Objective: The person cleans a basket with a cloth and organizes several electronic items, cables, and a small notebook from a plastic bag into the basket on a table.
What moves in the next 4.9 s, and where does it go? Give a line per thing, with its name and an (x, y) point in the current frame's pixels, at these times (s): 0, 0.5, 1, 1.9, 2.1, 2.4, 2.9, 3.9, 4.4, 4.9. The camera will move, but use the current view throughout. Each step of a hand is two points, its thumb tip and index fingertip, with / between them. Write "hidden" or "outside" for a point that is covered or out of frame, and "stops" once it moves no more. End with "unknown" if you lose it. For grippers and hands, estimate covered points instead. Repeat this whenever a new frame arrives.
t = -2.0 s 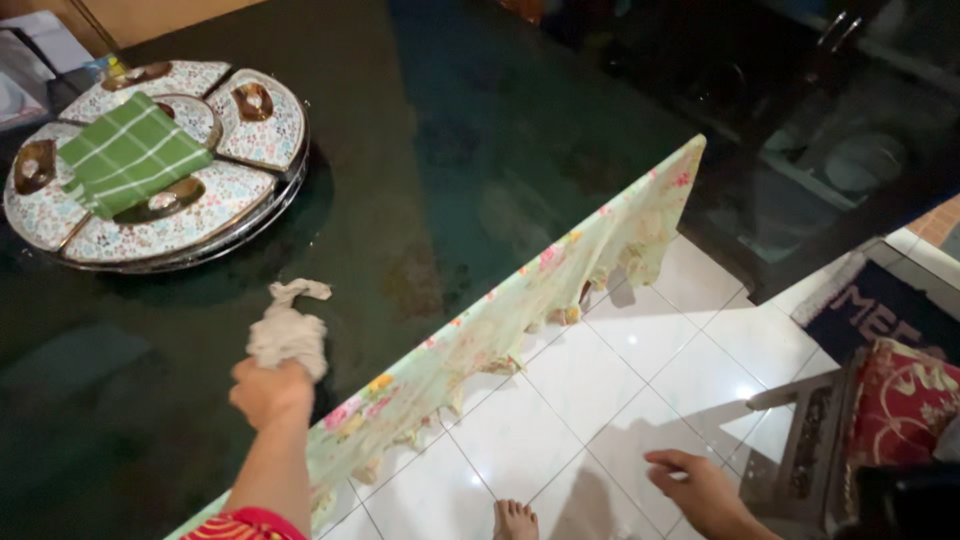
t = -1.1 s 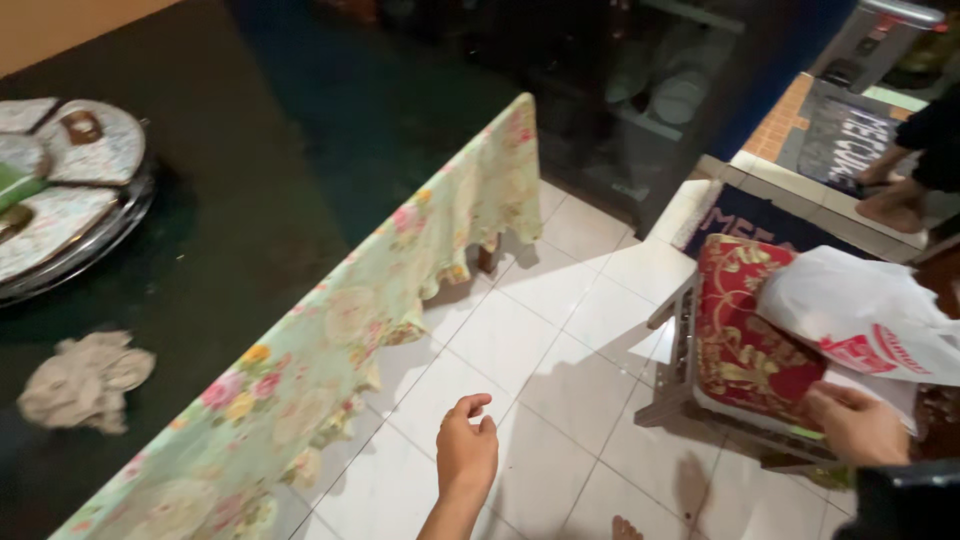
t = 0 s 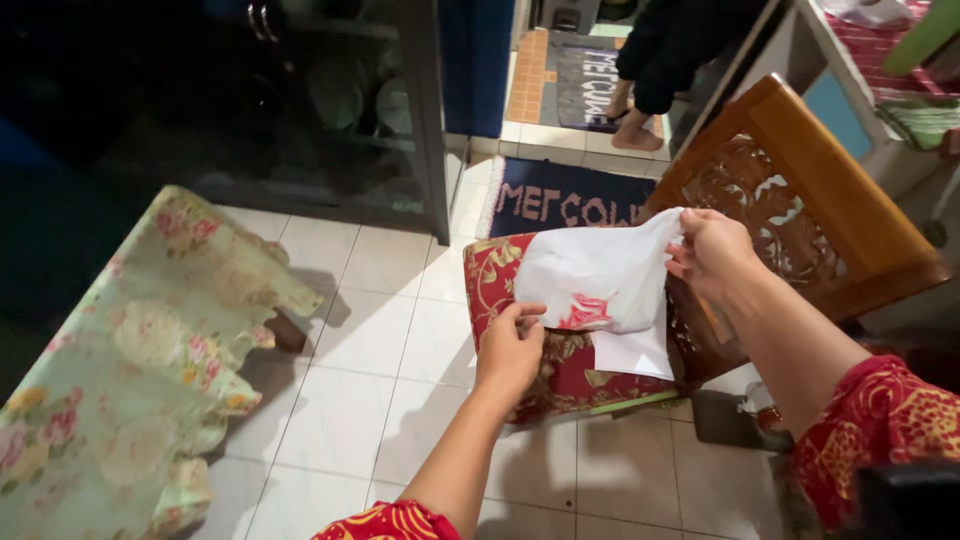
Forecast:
white plastic bag with red print: (595, 278) (555, 270) (401, 310) (356, 367) (353, 379) (358, 380) (364, 384) (277, 486) (241, 522) outside
blue notebook with white paper sheet: (633, 351) (633, 351) (633, 351) (607, 361) (619, 363) (628, 366) (617, 361) (346, 402) (315, 429) (314, 515)
left hand: (538, 326)/(539, 312) (544, 279)/(494, 215) (437, 277)/(441, 263) (289, 355)/(310, 362) (294, 362)/(315, 370) (301, 365)/(321, 370) (302, 375)/(322, 382) (294, 394)/(303, 394) (248, 432)/(268, 422) (252, 535)/(244, 524)
right hand: (688, 215)/(676, 215) (602, 113)/(592, 119) (451, 208)/(445, 218) (623, 369)/(647, 400) (619, 367)/(648, 395) (614, 364)/(641, 383) (604, 359)/(643, 367) (336, 386)/(335, 365) (479, 261)/(518, 207) (655, 186)/(686, 159)

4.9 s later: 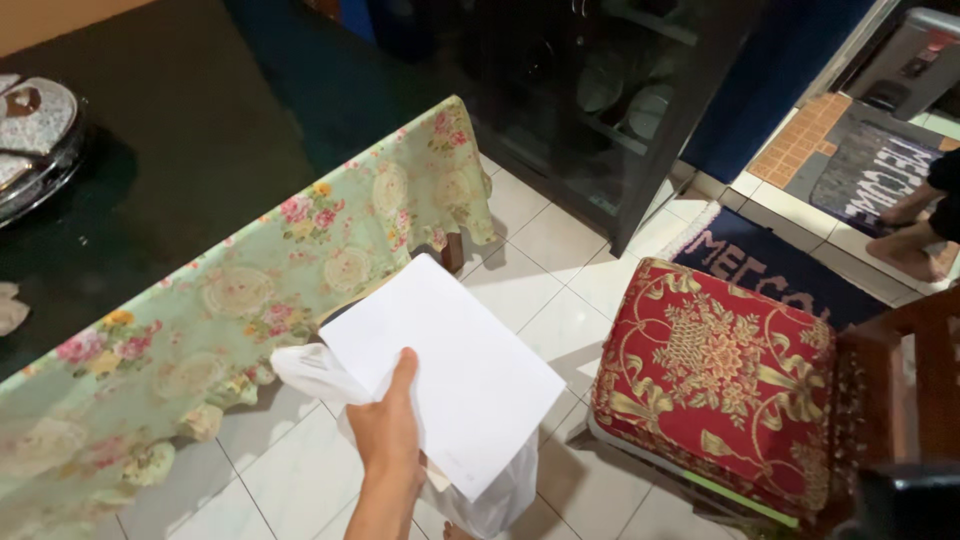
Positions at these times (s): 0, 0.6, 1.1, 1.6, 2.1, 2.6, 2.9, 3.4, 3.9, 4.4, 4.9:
white plastic bag with red print: (487, 492) (417, 479) (478, 346) (470, 395) (409, 415) outside outside outside (469, 536) outside outside
blue notebook with white paper sheet: (442, 372) (539, 417) (576, 393) (574, 404) (507, 404) (375, 448) (366, 404) (450, 344) (397, 336) (387, 360) outside
carved wooden chair with red floral seat: (795, 397) (795, 397) (803, 389) (793, 406) (718, 383) (637, 420) (605, 429) (612, 417) (603, 427) (584, 431) (487, 455)
left hand: (409, 352)/(399, 347) (495, 393)/(484, 393) (556, 358)/(550, 364) (555, 370)/(547, 376) (480, 385)/(479, 391) (353, 442)/(360, 435) (342, 415)/(350, 395) (450, 369)/(449, 392) (389, 361)/(400, 360) (367, 384)/(398, 385) outside
right hand: (882, 289)/(940, 280) (904, 346)/(948, 336) outside outside (817, 421)/(856, 479) (576, 526)/(617, 504) (679, 434)/(680, 434) (824, 400)/(853, 448) (778, 449)/(833, 494) (754, 449)/(817, 498) (646, 380)/(684, 382)

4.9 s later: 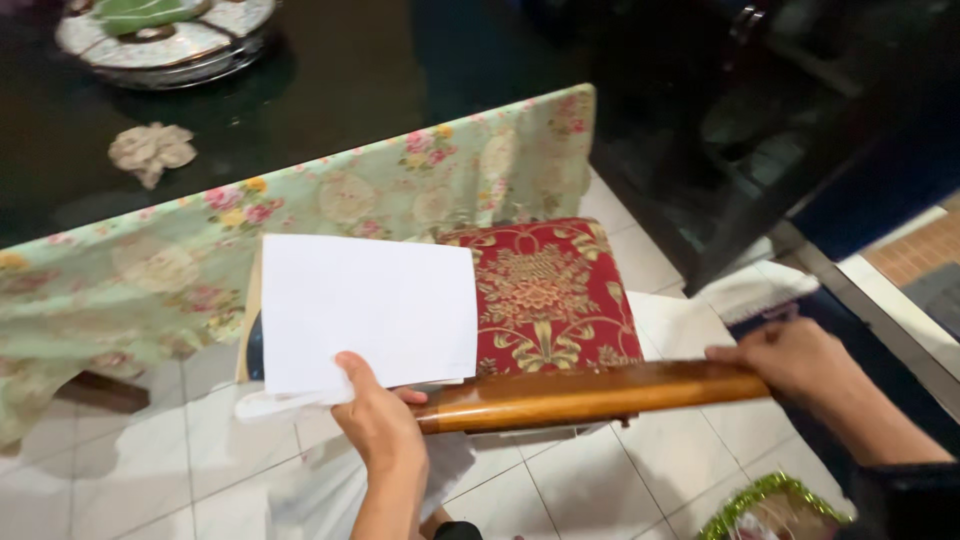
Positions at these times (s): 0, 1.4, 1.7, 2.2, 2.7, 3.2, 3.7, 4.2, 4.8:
white plastic bag with red print: (333, 483) (287, 261) (275, 235) (264, 234) (321, 223) (179, 369) outside outside outside
blue notebook with white paper sheet: (363, 315) (236, 129) (213, 113) (194, 110) (188, 168) (40, 271) outside outside outside
carved wooden chair with red floral seat: (547, 353) (437, 182) (427, 172) (420, 165) (436, 190) (371, 195) hidden hidden hidden
left hand: (342, 352)/(388, 358) (248, 147)/(307, 180) (228, 130)/(259, 161) (218, 128)/(251, 162) (190, 196)/(249, 218) (34, 299)/(110, 320) outside outside outside
right hand: (712, 353)/(747, 372) (537, 109)/(552, 116) (532, 98)/(545, 106) (518, 89)/(530, 102) (505, 94)/(522, 93) (261, 99)/(275, 62) outside outside outside

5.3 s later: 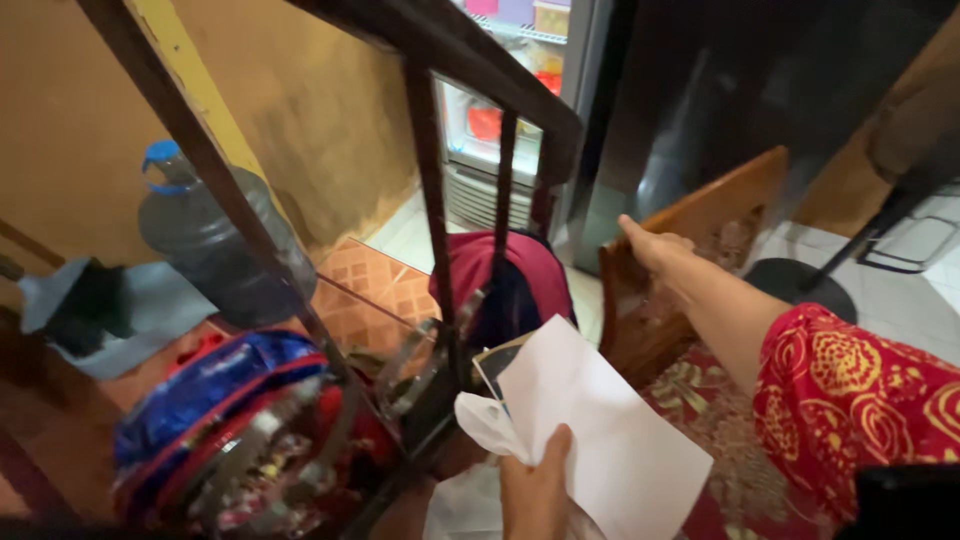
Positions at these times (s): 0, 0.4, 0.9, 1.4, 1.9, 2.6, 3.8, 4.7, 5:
white plastic bag with red print: (468, 495) (461, 487) (490, 468) (621, 508) (676, 503) (596, 511) outside outside outside
blue notebook with white paper sheet: (593, 428) (591, 427) (579, 404) (598, 365) (630, 346) (682, 403) outside outside outside
carved wooden chair with red floral seat: (698, 330) (703, 330) (762, 419) (815, 450) (839, 507) outside outside outside outside
left hand: (564, 426)/(546, 408) (557, 427)/(546, 411) (558, 396)/(537, 379) (591, 372)/(573, 365) (629, 358)/(611, 351) (688, 448)/(645, 471) outside outside outside
right hand: (622, 217)/(682, 252) (613, 244)/(681, 249) (657, 380)/(735, 336) (829, 533)/(846, 443) outside outside unknown

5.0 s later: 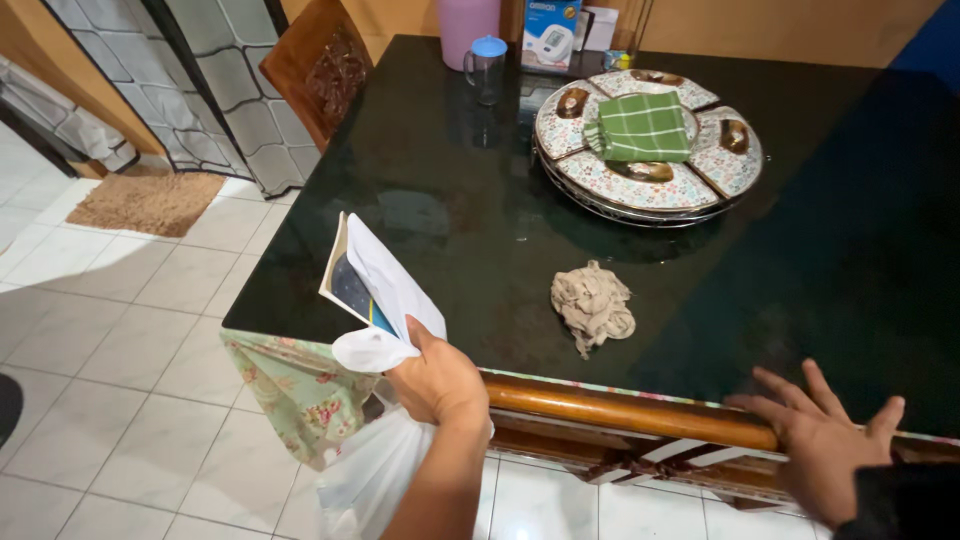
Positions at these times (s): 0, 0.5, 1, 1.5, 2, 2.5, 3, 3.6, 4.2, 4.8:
crumpled beige cloth: (593, 306) (596, 303) (596, 295) (596, 289) (532, 341) (464, 321) (464, 321) hidden hidden hidden
white plastic bag with red print: (375, 465) (407, 441) (467, 422) (463, 396) (409, 458) (268, 496) (451, 530) outside outside outside
blue notebook with white paper sheet: (381, 282) (387, 289) (336, 346) (331, 312) (278, 373) (336, 410) (564, 490) outside outside outside
carved wooden chair with red floral seat: (607, 428) (558, 389) (558, 389) (558, 389) (558, 389) (558, 389) (558, 389) (558, 389) hidden hidden
left hand: (411, 318)/(405, 334) (404, 310)/(413, 335) (337, 365)/(379, 392) (337, 331)/(349, 345) (270, 390)/(299, 418) (331, 432)/(352, 469) (581, 515)/(546, 499) outside outside outside
right hand: (801, 463)/(741, 393) (588, 312)/(584, 255) (652, 315)/(624, 274) (591, 351)/(575, 307) (559, 354)/(543, 339) (496, 305)/(492, 238) (722, 419)/(709, 384) outside outside unknown

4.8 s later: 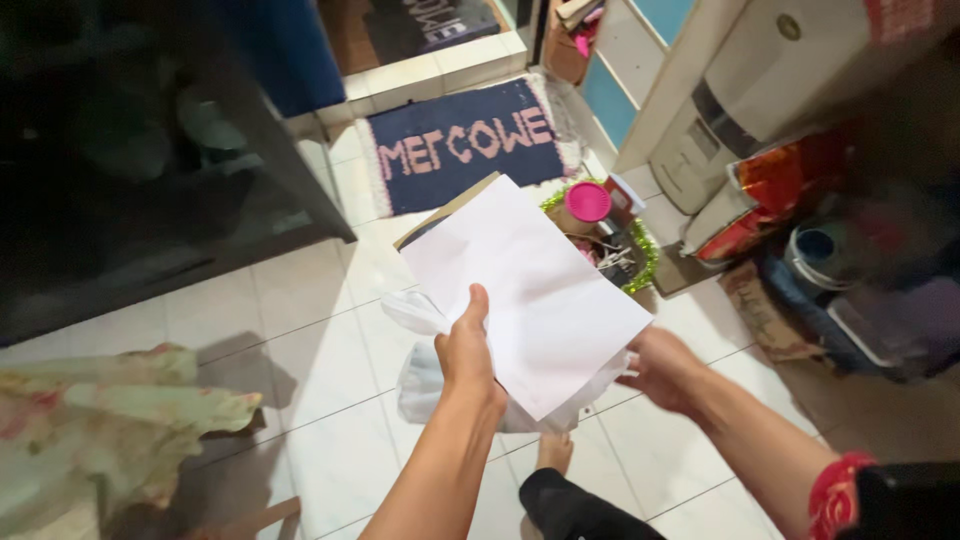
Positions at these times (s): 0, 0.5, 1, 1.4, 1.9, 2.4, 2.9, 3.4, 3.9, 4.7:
white plastic bag with red print: (427, 378) (503, 269) (498, 237) (512, 238) (486, 235) (439, 186) (451, 141) (477, 153) (496, 158) (483, 176)
blue notebook with white paper sheet: (522, 293) (585, 205) (619, 203) (621, 215) (606, 214) (605, 184) (607, 189) (607, 184) (628, 198) (641, 205)
green tinsel-trimmed basket with items: (603, 240) (603, 240) (603, 240) (603, 240) (603, 240) (603, 240) (603, 240) (603, 240) (603, 240) (570, 191)
left hand: (480, 286)/(503, 305) (566, 207)/(557, 220) (568, 183)/(573, 210) (527, 200)/(549, 203) (468, 205)/(491, 205) (395, 154)/(416, 155) (442, 87)/(438, 105) (476, 130)/(471, 126) (508, 135)/(499, 117) (492, 172)/(490, 165)
right hand: (619, 317)/(597, 318) (673, 212)/(630, 230) (640, 227)/(639, 227) (635, 235)/(636, 233) (628, 221)/(641, 208) (629, 193)/(640, 179) (630, 198)/(643, 186) (628, 194)/(651, 191) (635, 217)/(669, 223) (647, 241)/(659, 245)

